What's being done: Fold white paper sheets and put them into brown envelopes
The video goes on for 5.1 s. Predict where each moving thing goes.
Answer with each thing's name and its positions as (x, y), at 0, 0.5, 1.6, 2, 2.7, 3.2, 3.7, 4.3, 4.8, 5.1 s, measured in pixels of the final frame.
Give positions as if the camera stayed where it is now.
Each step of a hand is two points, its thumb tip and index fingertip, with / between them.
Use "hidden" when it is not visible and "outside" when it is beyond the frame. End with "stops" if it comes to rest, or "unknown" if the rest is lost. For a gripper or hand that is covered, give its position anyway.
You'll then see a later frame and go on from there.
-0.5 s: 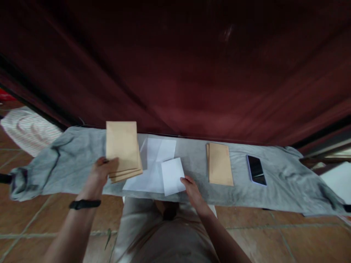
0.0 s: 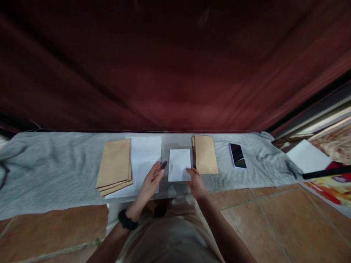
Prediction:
folded white paper sheet: (179, 165) (171, 173) (173, 164) stops
left hand: (161, 170)/(161, 164) (165, 175)/(167, 170) (178, 180)/(180, 168) (173, 176)/(173, 166) (172, 169)/(171, 158) (172, 171)/(169, 160) (174, 177)/(174, 165) (175, 178)/(169, 165) stops
right hand: (187, 170)/(186, 169) (185, 166)/(185, 165) (179, 177)/(178, 167) (177, 178)/(179, 167) (177, 169)/(177, 161) (180, 169)/(182, 159) (179, 181)/(178, 170) (182, 185)/(184, 172) stops

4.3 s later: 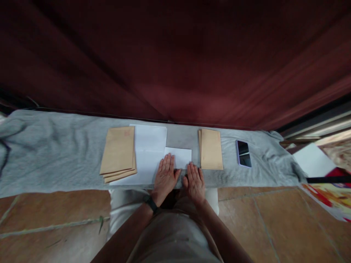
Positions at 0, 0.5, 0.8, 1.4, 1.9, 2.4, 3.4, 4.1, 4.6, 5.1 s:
folded white paper sheet: (178, 158) (178, 158) (178, 158) (178, 157) (179, 156) (178, 158) (176, 160) (177, 159) (177, 161) (182, 147)
left hand: (179, 171)/(173, 157) (178, 170)/(173, 157) (178, 170)/(173, 157) (182, 166)/(181, 156) (178, 163)/(176, 153) (175, 164)/(173, 153) (166, 171)/(172, 164) (176, 167)/(171, 154) (167, 161)/(168, 152) (169, 152)/(171, 152)
right hand: (185, 178)/(188, 165) (186, 177)/(188, 166) (186, 177)/(188, 166) (183, 166)/(184, 156) (184, 166)/(184, 156) (184, 155)/(184, 149) (186, 169)/(178, 162) (180, 166)/(184, 155) (186, 157)/(183, 150) (191, 149)/(189, 150)

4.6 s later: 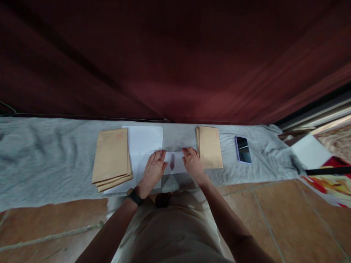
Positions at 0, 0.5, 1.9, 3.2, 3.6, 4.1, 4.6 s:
folded white paper sheet: (175, 162) (180, 148) (176, 163) (178, 163) (175, 164) stops
left hand: (165, 162)/(166, 152) (166, 154)/(169, 153) (175, 171)/(169, 157) (177, 172)/(169, 157) (176, 177)/(173, 163) (172, 194)/(170, 177) (175, 192)/(173, 177)
right hand: (184, 157)/(181, 150) (189, 149)/(187, 150) (180, 172)/(181, 160) (185, 180)/(185, 167) (181, 170)/(182, 158) (183, 170)/(183, 159) (191, 178)/(189, 165)

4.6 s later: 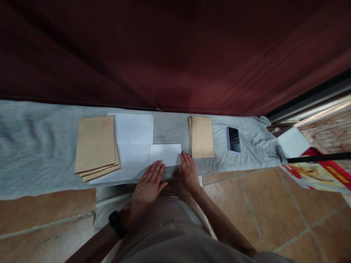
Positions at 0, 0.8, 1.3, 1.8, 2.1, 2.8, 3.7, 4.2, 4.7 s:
folded white paper sheet: (166, 155) (168, 148) (172, 152) (170, 152) stops
left hand: (165, 181)/(164, 166) (172, 163)/(168, 151) (163, 155)/(165, 151) (159, 159)/(156, 149) (159, 160)/(156, 150) (174, 165)/(168, 151) (171, 174)/(174, 161) (168, 181)/(168, 166) (164, 183)/(160, 167)
right hand: (182, 167)/(180, 155) (180, 159)/(179, 158) (173, 167)/(168, 159) (172, 163)/(171, 152) (174, 160)/(173, 149) (173, 164)/(175, 151) (177, 171)/(178, 159) (174, 175)/(175, 162) (174, 178)/(172, 165)

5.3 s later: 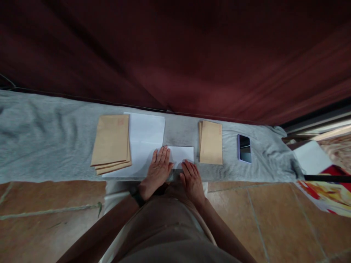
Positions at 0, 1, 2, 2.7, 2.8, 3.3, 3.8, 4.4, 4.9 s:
folded white paper sheet: (180, 156) (177, 156) (178, 156) (179, 149) (185, 146) (176, 155) (176, 157) (173, 156) (177, 155)
left hand: (171, 164)/(169, 151) (174, 179)/(175, 163) (164, 174)/(170, 166) (169, 162)/(168, 148) (167, 156)/(158, 140) (161, 156)/(164, 147) (162, 148)/(166, 139) (162, 149)/(165, 140) (178, 164)/(172, 150)
right hand: (181, 175)/(180, 164) (177, 160)/(185, 148) (177, 170)/(177, 159) (183, 159)/(178, 153) (187, 153)/(182, 152) (189, 156)/(189, 158) (186, 169)/(180, 174) (179, 162)/(182, 151) (180, 163)/(182, 152)

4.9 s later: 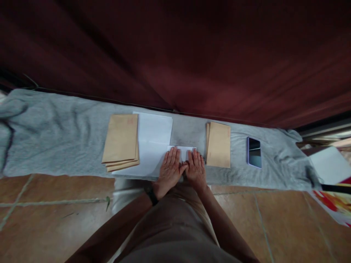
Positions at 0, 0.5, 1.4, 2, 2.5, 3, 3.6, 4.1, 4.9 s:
brown envelope: (121, 138) (121, 138) (121, 138) (123, 138) (123, 138) (115, 139) (134, 145) (136, 150) (137, 149)
left hand: (185, 165)/(179, 150) (180, 164)/(173, 149) (168, 163)/(167, 150) (117, 147)/(102, 140) (120, 147)/(109, 147) (107, 145)/(101, 147) (140, 153)/(135, 155) (152, 159)/(149, 161) (180, 168)/(179, 153)

